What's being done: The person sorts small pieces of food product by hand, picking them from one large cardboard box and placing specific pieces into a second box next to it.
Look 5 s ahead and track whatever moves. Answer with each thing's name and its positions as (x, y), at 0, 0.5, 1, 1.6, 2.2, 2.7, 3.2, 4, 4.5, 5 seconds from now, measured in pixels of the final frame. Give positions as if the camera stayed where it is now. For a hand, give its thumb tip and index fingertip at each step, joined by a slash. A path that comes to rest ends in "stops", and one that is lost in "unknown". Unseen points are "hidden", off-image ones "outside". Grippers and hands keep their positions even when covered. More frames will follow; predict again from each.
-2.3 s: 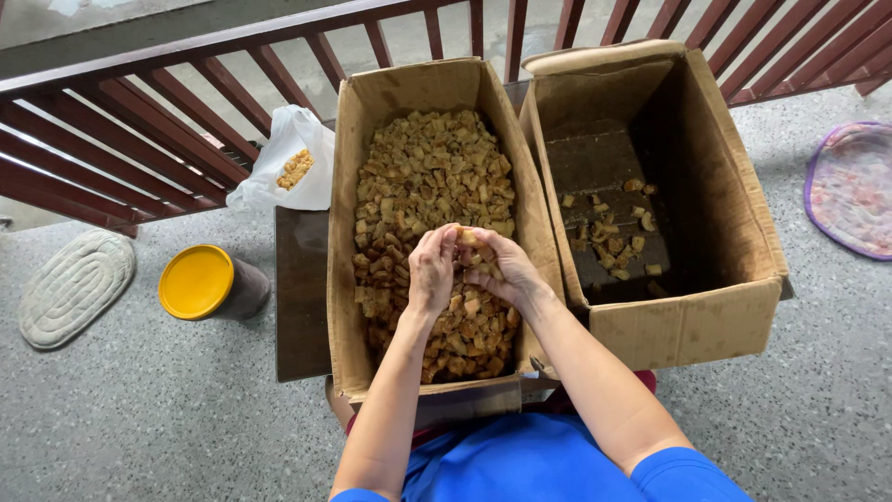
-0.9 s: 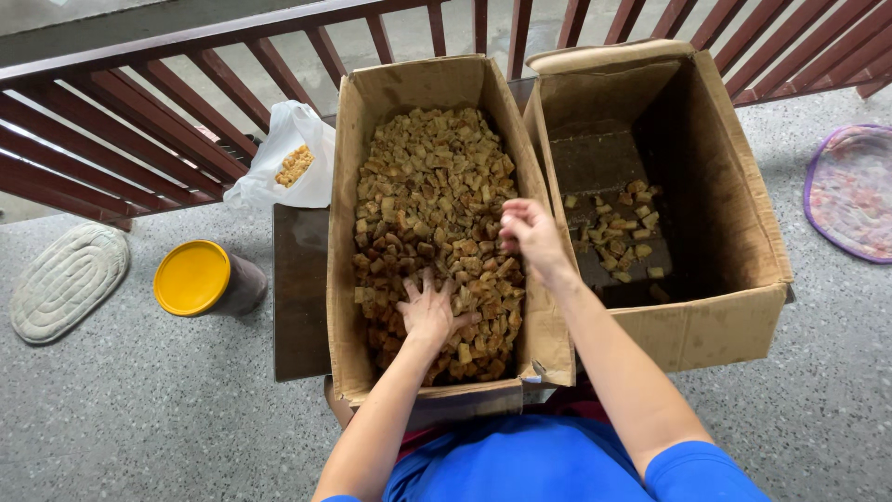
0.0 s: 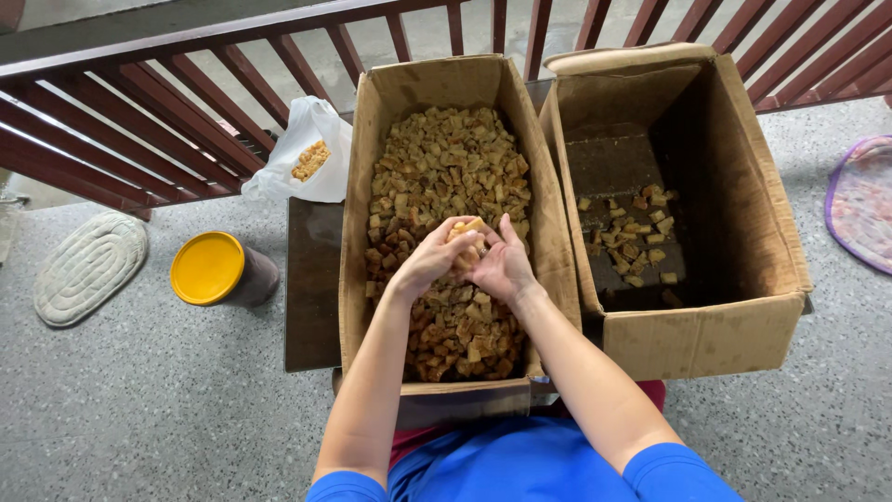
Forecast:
handful of golden food pieces: (468, 243) (474, 254) (476, 253) (480, 253) (485, 251) (510, 250) (514, 246) (500, 248) (491, 253) (491, 251)
left hand: (478, 233)/(479, 221) (475, 235)/(476, 224) (486, 234)/(471, 228) (441, 229)/(448, 216) (458, 243)/(464, 203) (423, 246)/(393, 213) (437, 266)/(411, 238) (441, 248)/(453, 235) (488, 231)/(490, 221) (462, 215)/(458, 206)
right hand: (508, 218)/(471, 222) (510, 221)/(470, 224) (505, 222)/(465, 231) (504, 226)/(475, 218) (512, 228)/(479, 221) (531, 223)/(504, 222) (539, 224)/(512, 220) (531, 226)/(502, 216) (514, 233)/(480, 225) (519, 222)/(487, 221)

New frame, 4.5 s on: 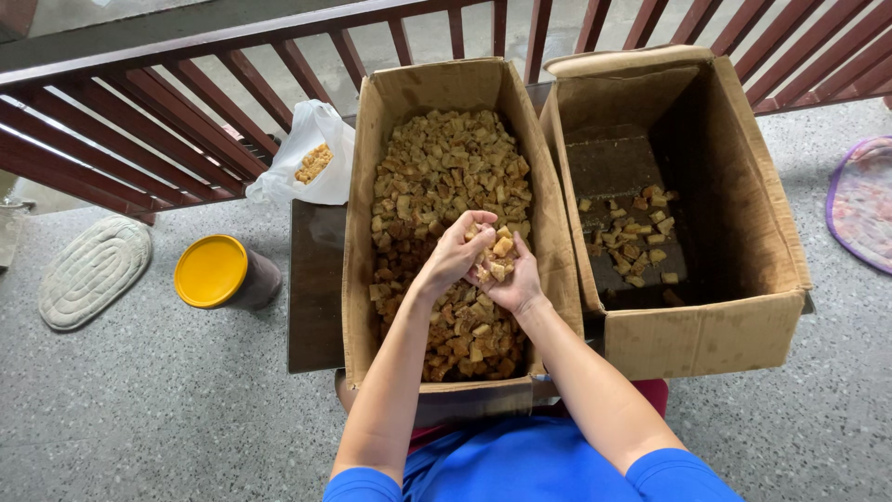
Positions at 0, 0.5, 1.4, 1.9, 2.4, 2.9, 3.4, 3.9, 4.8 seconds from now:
handful of golden food pieces: (493, 254) (493, 252) (492, 251) (497, 249) (664, 210) hidden hidden hidden hidden
left hand: (490, 232)/(492, 223) (465, 217)/(461, 208) (469, 235)/(484, 195) (450, 230)/(451, 207) (480, 250)/(450, 210) (502, 270)/(479, 231) (473, 303)/(468, 267) (471, 242)/(484, 237) (460, 226)/(464, 227)
right hand: (516, 235)/(483, 226) (521, 224)/(489, 222) (516, 227)/(483, 221) (526, 221)/(494, 216) (691, 184)/(670, 181) (607, 190)/(603, 193) (520, 247)/(517, 242) (510, 228)/(474, 231) (528, 224)/(481, 226)

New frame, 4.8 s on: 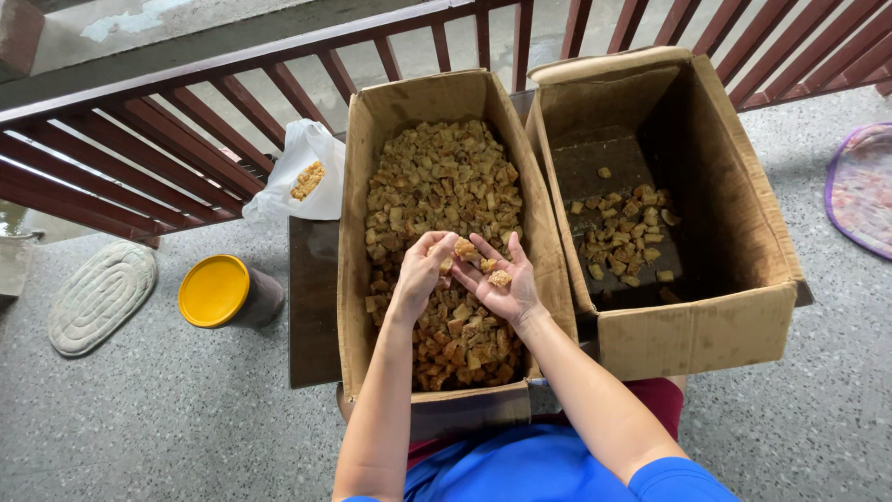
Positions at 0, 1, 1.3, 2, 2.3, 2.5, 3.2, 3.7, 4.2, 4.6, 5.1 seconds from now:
handful of golden food pieces: (471, 261) (467, 257) (482, 265) (485, 268) (474, 261) (478, 262) (489, 265) (502, 261) (509, 260) (499, 263) (488, 265)
left hand: (450, 236)/(454, 237) (448, 250)/(458, 248) (467, 258)/(465, 248) (470, 244)/(487, 231) (434, 230)/(442, 220) (446, 234)/(452, 220) (470, 238)/(472, 213) (487, 321)/(464, 277) (432, 295)/(421, 268) (432, 252)/(437, 238) (464, 234)/(468, 233)
right hand: (517, 232)/(471, 236) (490, 241)/(475, 244) (505, 233)/(474, 235) (505, 232)/(471, 244) (507, 235)/(476, 229) (505, 236)/(471, 232) (510, 235)/(474, 231) (520, 235)/(499, 232) (527, 237)/(515, 231) (527, 233)/(498, 229) (507, 241)/(483, 232)

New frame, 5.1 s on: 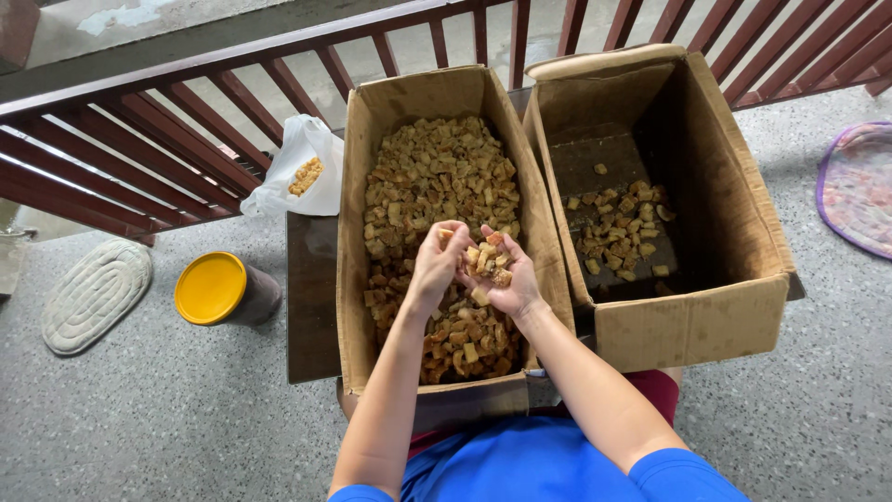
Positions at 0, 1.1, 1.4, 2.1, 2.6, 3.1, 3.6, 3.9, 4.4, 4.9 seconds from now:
handful of golden food pieces: (486, 261) (479, 266) (486, 262) (499, 258) (500, 251) (653, 223) hidden hidden hidden hidden
left hand: (463, 230)/(466, 229) (446, 225)/(455, 227) (421, 238)/(432, 232) (441, 263)/(431, 224) (446, 245)/(432, 221) (431, 263)/(423, 256) (474, 280)/(452, 246) (463, 300)/(452, 268) (461, 315)/(447, 273) (427, 271)/(422, 257)
right hand: (505, 237)/(482, 228) (498, 243)/(470, 230) (504, 238)/(477, 232) (516, 237)/(491, 221) (519, 227)/(494, 219) (680, 191)/(648, 191) (498, 241)/(505, 221) (465, 275)/(480, 230) (459, 302)/(469, 260) (481, 250)/(484, 243)

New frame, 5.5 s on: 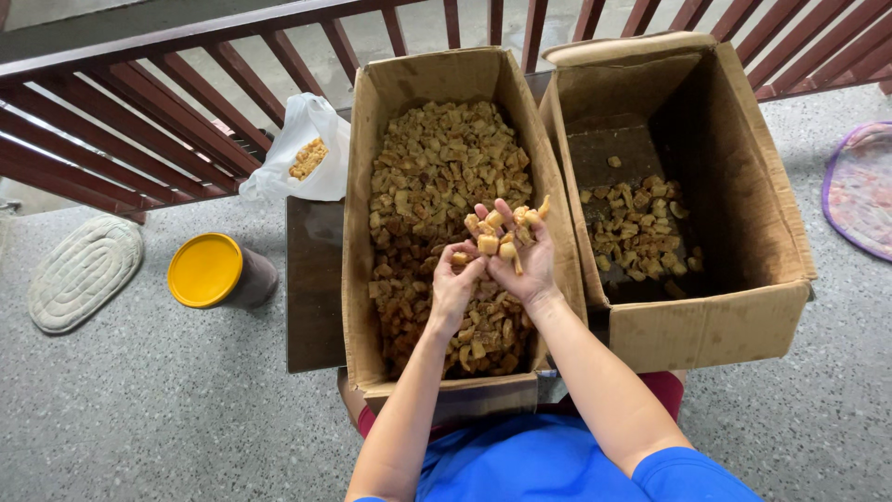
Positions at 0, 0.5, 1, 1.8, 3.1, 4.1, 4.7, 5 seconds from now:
handful of golden food pieces: (502, 231) (494, 246) (494, 250) (490, 260) (488, 260) (493, 256) (493, 255) (593, 213)
left hand: (481, 259)/(474, 250) (481, 259)/(473, 239) (480, 261)/(473, 235) (474, 226)/(476, 215) (469, 212)/(470, 206) (462, 248)/(467, 194) (473, 223)/(473, 198) (413, 229)/(411, 216)
right hand: (533, 214)/(500, 202) (534, 213)/(489, 204) (530, 218)/(488, 208) (517, 221)/(480, 219) (509, 226)/(475, 219) (522, 225)/(483, 217) (525, 225)/(482, 215) (633, 176)/(596, 177)

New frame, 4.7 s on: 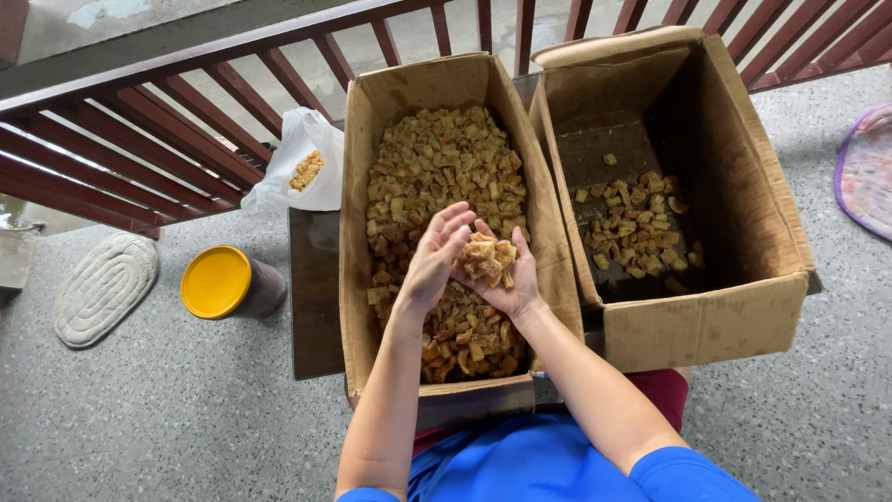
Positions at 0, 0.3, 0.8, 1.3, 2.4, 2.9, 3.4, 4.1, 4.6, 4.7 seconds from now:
handful of golden food pieces: (488, 259) (584, 215) hidden hidden hidden hidden hidden hidden hidden hidden
left hand: (464, 229)/(464, 203) (408, 235)/(407, 222) (487, 279)/(447, 237) (481, 294)/(456, 246) (465, 247)/(462, 220) (468, 248)/(467, 218) (418, 232)/(436, 230) (463, 231)/(479, 222) (445, 248)/(446, 220) (446, 253)/(445, 218)
right hand: (519, 228)/(476, 220) (624, 176)/(585, 179) (672, 169)/(684, 160) (492, 243)/(487, 238) (500, 224)/(465, 228) (504, 227)/(468, 226) (500, 235)/(473, 230) (504, 237)/(470, 234) stops

